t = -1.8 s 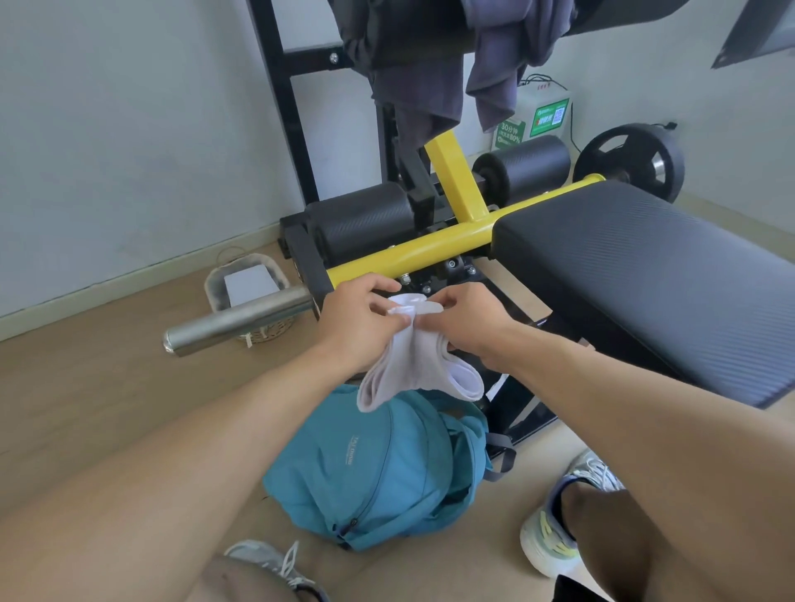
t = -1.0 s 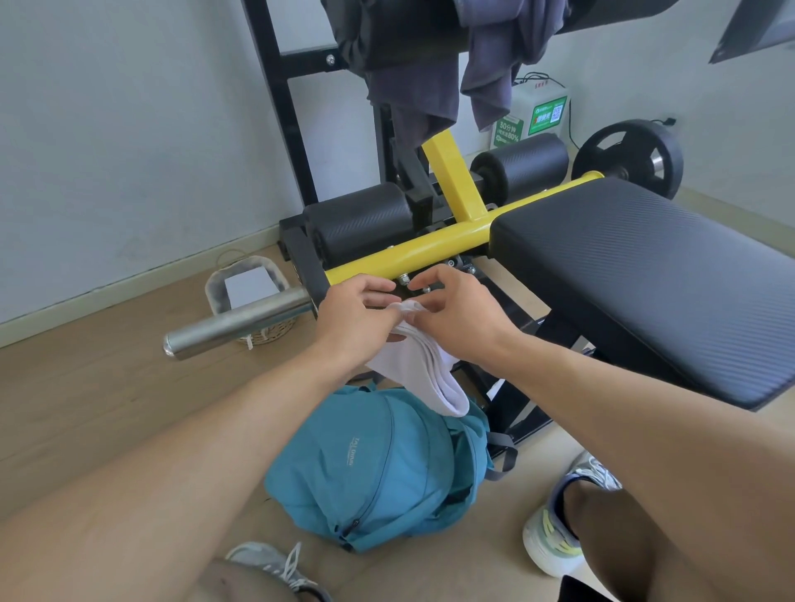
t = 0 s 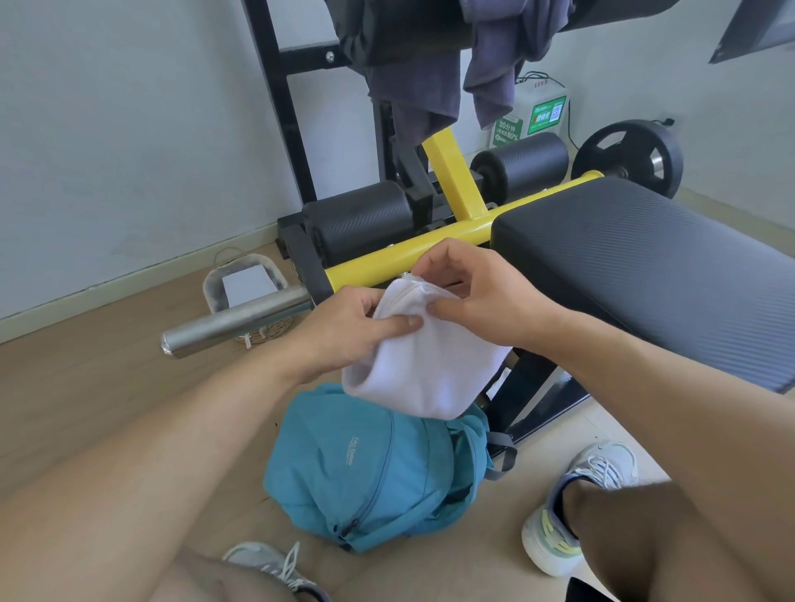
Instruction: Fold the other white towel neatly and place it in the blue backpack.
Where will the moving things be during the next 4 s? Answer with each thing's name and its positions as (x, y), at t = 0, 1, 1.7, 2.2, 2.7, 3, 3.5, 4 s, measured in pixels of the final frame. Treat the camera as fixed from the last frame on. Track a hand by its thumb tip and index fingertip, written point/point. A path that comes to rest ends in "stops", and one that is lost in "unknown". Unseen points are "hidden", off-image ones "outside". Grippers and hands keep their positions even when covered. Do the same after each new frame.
white towel: (425, 354) (436, 333) (432, 348) (425, 342) (419, 361) (418, 346) (440, 359) (432, 339)
left hand: (424, 317)/(415, 328) (408, 279)/(425, 298) (423, 278)/(435, 299) (419, 273)/(431, 291) (432, 337)/(412, 312) (409, 335)/(398, 307) (435, 351)/(432, 337) (421, 330)/(415, 308)
right hand: (426, 304)/(415, 280) (434, 283)/(442, 265) (433, 306)/(425, 280) (434, 302)/(435, 290) (445, 370)/(420, 284) (461, 352)/(464, 324) (462, 347)/(469, 313) (443, 323)/(449, 312)

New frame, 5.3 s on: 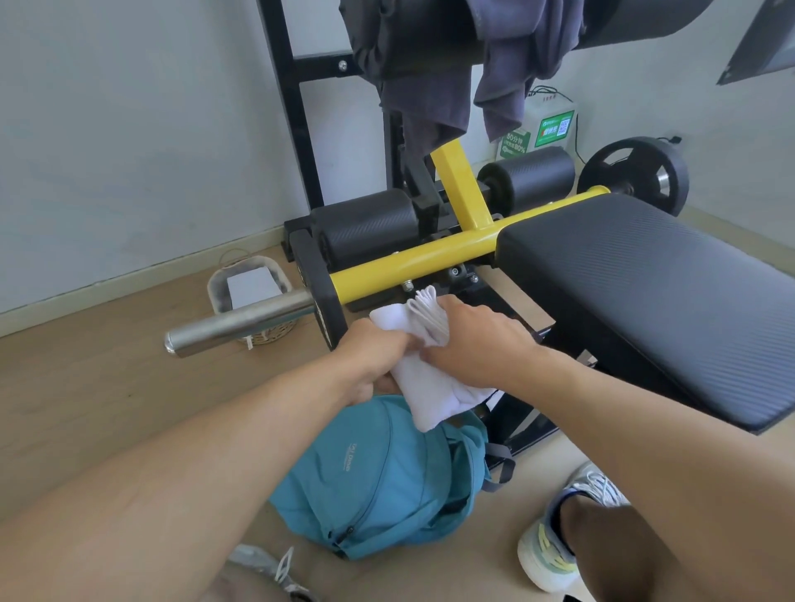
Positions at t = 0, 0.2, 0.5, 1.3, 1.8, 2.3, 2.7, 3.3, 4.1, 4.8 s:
white towel: (426, 366) (429, 367) (412, 357) (447, 356) (420, 302) (436, 340) (420, 339) (456, 405) (463, 413) (419, 438)
blue backpack: (380, 474) (380, 474) (380, 474) (380, 474) (380, 474) (380, 474) (380, 474) (380, 474) (387, 458) (365, 470)
left hand: (424, 343)/(417, 340) (406, 328)/(416, 334) (398, 340)/(419, 339) (431, 347)/(427, 323) (387, 288)/(395, 282) (431, 332)/(424, 305) (399, 285)/(398, 303) (408, 432)/(392, 407) (412, 473)/(405, 475) (345, 391)/(326, 429)
right hand: (425, 343)/(440, 315) (429, 365)/(428, 294) (392, 388)/(419, 328) (456, 383)/(424, 319) (453, 311)/(464, 302) (412, 380)/(420, 276) (408, 344)/(403, 282) (440, 394)/(455, 379) (448, 401)/(460, 389) (420, 420)/(431, 414)

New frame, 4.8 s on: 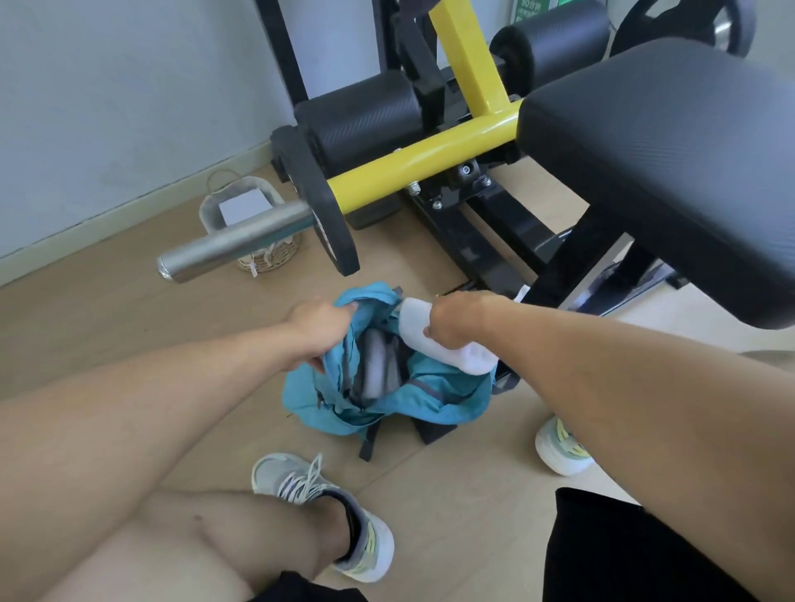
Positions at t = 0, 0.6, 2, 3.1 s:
white towel: (437, 343) (389, 344) (394, 357) (398, 386)
blue backpack: (383, 372) (362, 352) (390, 363) (388, 393)
left hand: (356, 303)/(340, 341) (352, 335)/(359, 339) (381, 344)/(369, 318) (419, 259)/(419, 222)
right hand: (437, 327)/(448, 321) (393, 341)/(405, 344) (398, 357)/(420, 339) (429, 285)/(455, 253)

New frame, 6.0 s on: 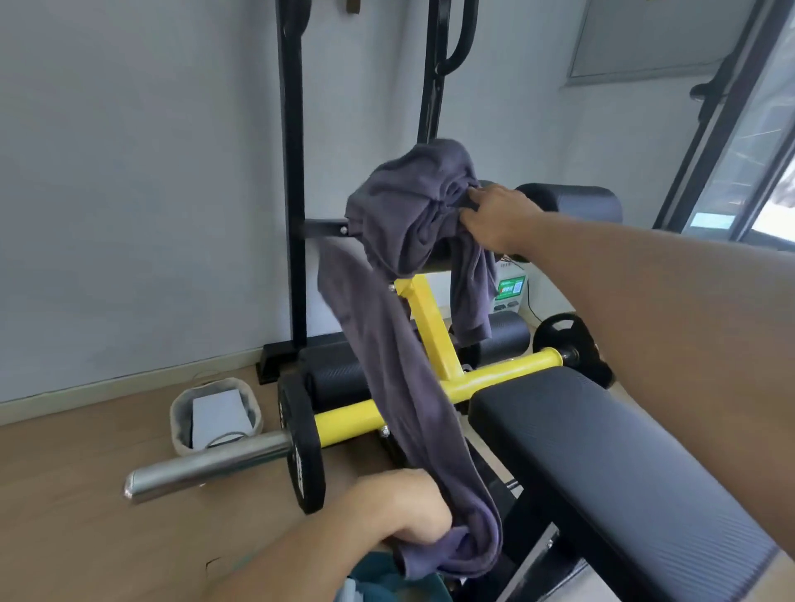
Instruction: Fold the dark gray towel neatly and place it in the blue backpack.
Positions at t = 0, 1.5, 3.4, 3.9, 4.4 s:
dark gray towel: (416, 416) (358, 470) (325, 583) (330, 582) (329, 567)
dark gray towel: (425, 213) (410, 561) (375, 541) stops
left hand: (424, 505)/(416, 496) (372, 394)/(372, 398) (362, 556)/(333, 546) (370, 550)/(342, 543) (364, 525)/(336, 527)
right hand: (469, 204)/(477, 211) (391, 443)/(380, 421) (391, 554)/(394, 548) (384, 566)/(385, 556) (390, 550)/(391, 522)

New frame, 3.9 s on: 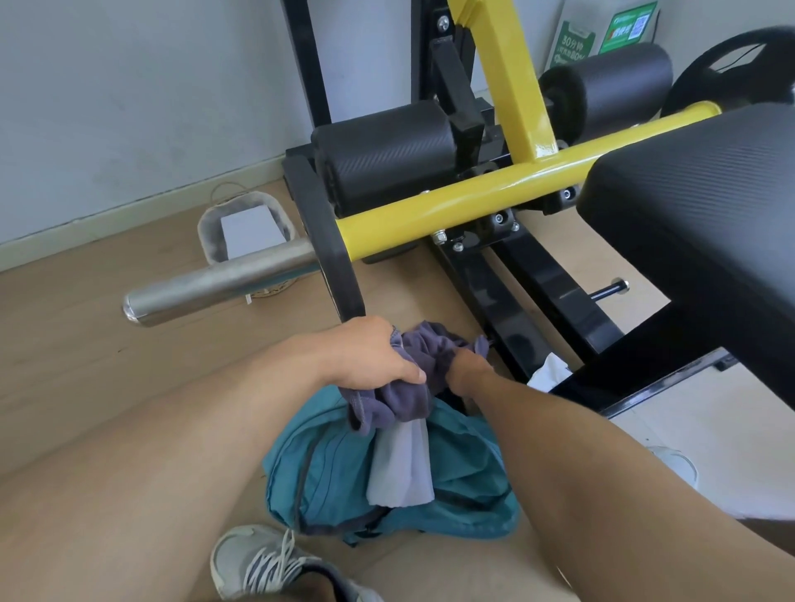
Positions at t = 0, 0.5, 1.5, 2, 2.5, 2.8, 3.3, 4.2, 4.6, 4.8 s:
dark gray towel: (383, 397) (378, 385) (494, 378) (521, 346) (539, 356) (543, 346) (564, 346) (503, 361) (481, 345) (466, 358)
dark gray towel: (435, 348) (428, 349) (690, 149) outside outside outside stops
left hand: (426, 371)/(390, 365) (416, 345)/(380, 349) (635, 171)/(593, 193) (633, 143)/(605, 137) (659, 159)/(624, 154) (724, 140)/(615, 172) (539, 238)/(508, 235) (531, 246)/(507, 244) (386, 158)/(378, 195) (333, 165)/(321, 185)
right hand: (444, 372)/(444, 362) (450, 359)/(450, 333) (619, 285)/(650, 89) outside (691, 183)/(721, 105) (605, 295)/(546, 275) (631, 231)/(617, 240) (559, 284)/(570, 299) (549, 298)/(613, 312) (554, 393)/(553, 370)

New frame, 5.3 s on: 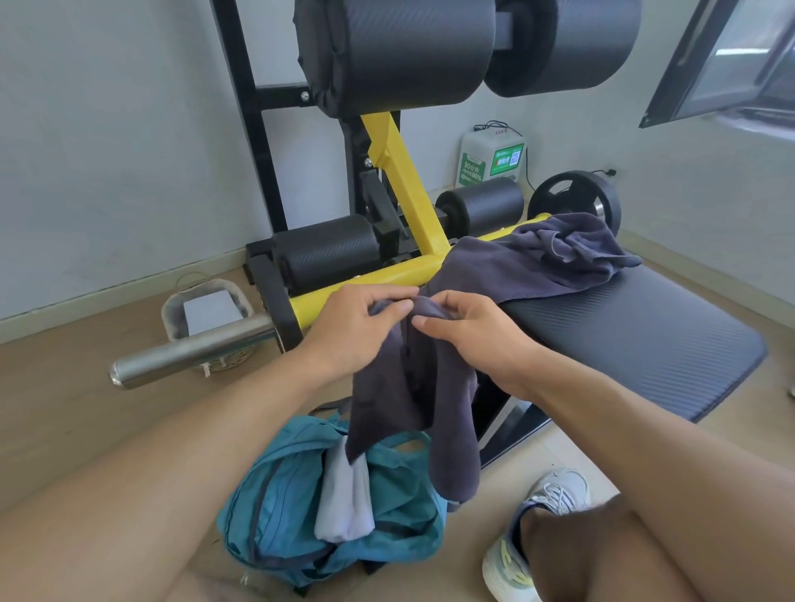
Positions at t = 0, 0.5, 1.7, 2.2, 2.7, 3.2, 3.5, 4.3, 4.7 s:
dark gray towel: (416, 391) (420, 387) (400, 402) (410, 399) (410, 408) (414, 399) (404, 406) (406, 391) (397, 389)
left hand: (406, 300)/(420, 286) (394, 287)/(398, 290) (418, 311)/(411, 318) (382, 303)/(375, 309) (419, 322)/(411, 330) (391, 305)/(382, 309) (415, 313)/(410, 299) (414, 295)/(409, 302) (396, 287)/(399, 294)
right hand: (414, 320)/(415, 323) (407, 335)/(430, 347) (405, 353)/(453, 346) (416, 337)/(454, 345) (411, 348)/(418, 332) (427, 363)/(427, 365) (407, 345)/(426, 341) (425, 318)/(419, 309) (419, 291)/(424, 298)

